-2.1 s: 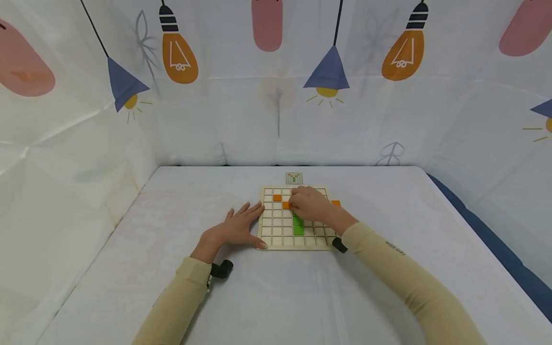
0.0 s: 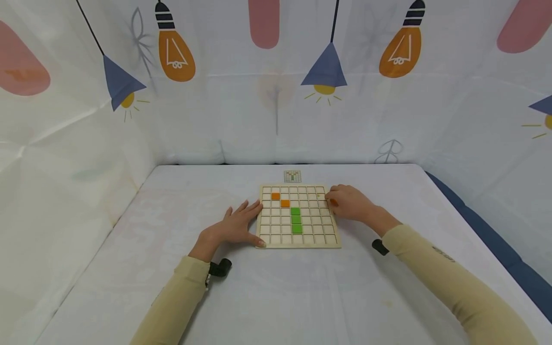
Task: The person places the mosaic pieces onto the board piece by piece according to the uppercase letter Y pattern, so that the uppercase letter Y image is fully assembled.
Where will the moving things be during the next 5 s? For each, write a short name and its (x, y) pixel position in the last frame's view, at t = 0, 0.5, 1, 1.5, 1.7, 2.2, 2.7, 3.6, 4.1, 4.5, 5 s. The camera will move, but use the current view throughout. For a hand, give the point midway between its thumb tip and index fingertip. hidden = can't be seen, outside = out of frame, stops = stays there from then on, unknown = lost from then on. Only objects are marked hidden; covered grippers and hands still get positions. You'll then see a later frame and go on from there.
orange square mosaic tile: (333, 202) (333, 202) (335, 202) (335, 201) (335, 201) (335, 200) (337, 199) (326, 197) (318, 196) (310, 199) (306, 201)
right hand: (330, 203) (338, 204) (339, 203) (336, 204) (337, 204) (337, 204) (338, 203) (327, 201) (317, 201) (312, 203) (306, 204)

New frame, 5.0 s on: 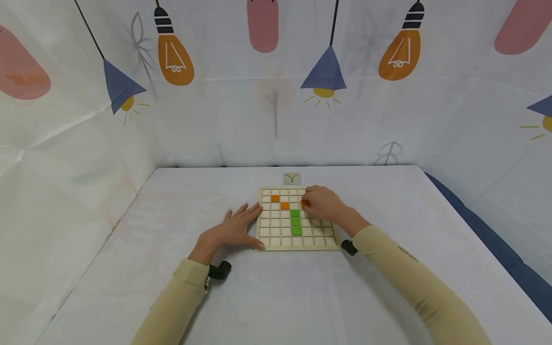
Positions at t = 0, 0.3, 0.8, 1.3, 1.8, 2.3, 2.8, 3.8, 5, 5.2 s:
right hand: (306, 206) (305, 207) (305, 207) (305, 208) (306, 207) (308, 208) (315, 208) (334, 209) (338, 217) (339, 217)

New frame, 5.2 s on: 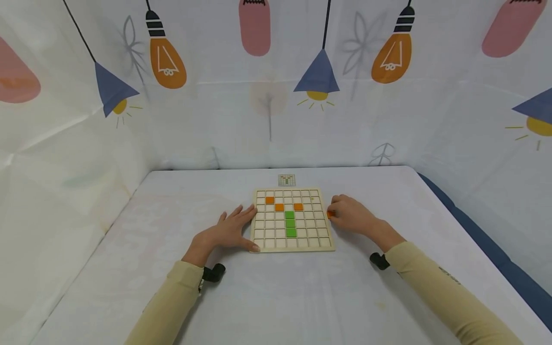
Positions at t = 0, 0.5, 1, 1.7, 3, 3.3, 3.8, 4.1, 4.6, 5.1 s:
orange square mosaic tile: (331, 214) (332, 212) (333, 210) (326, 206) (315, 200) (312, 198) (309, 198) stops
right hand: (332, 218) (333, 216) (333, 215) (326, 211) (314, 205) (311, 203) (308, 201) stops

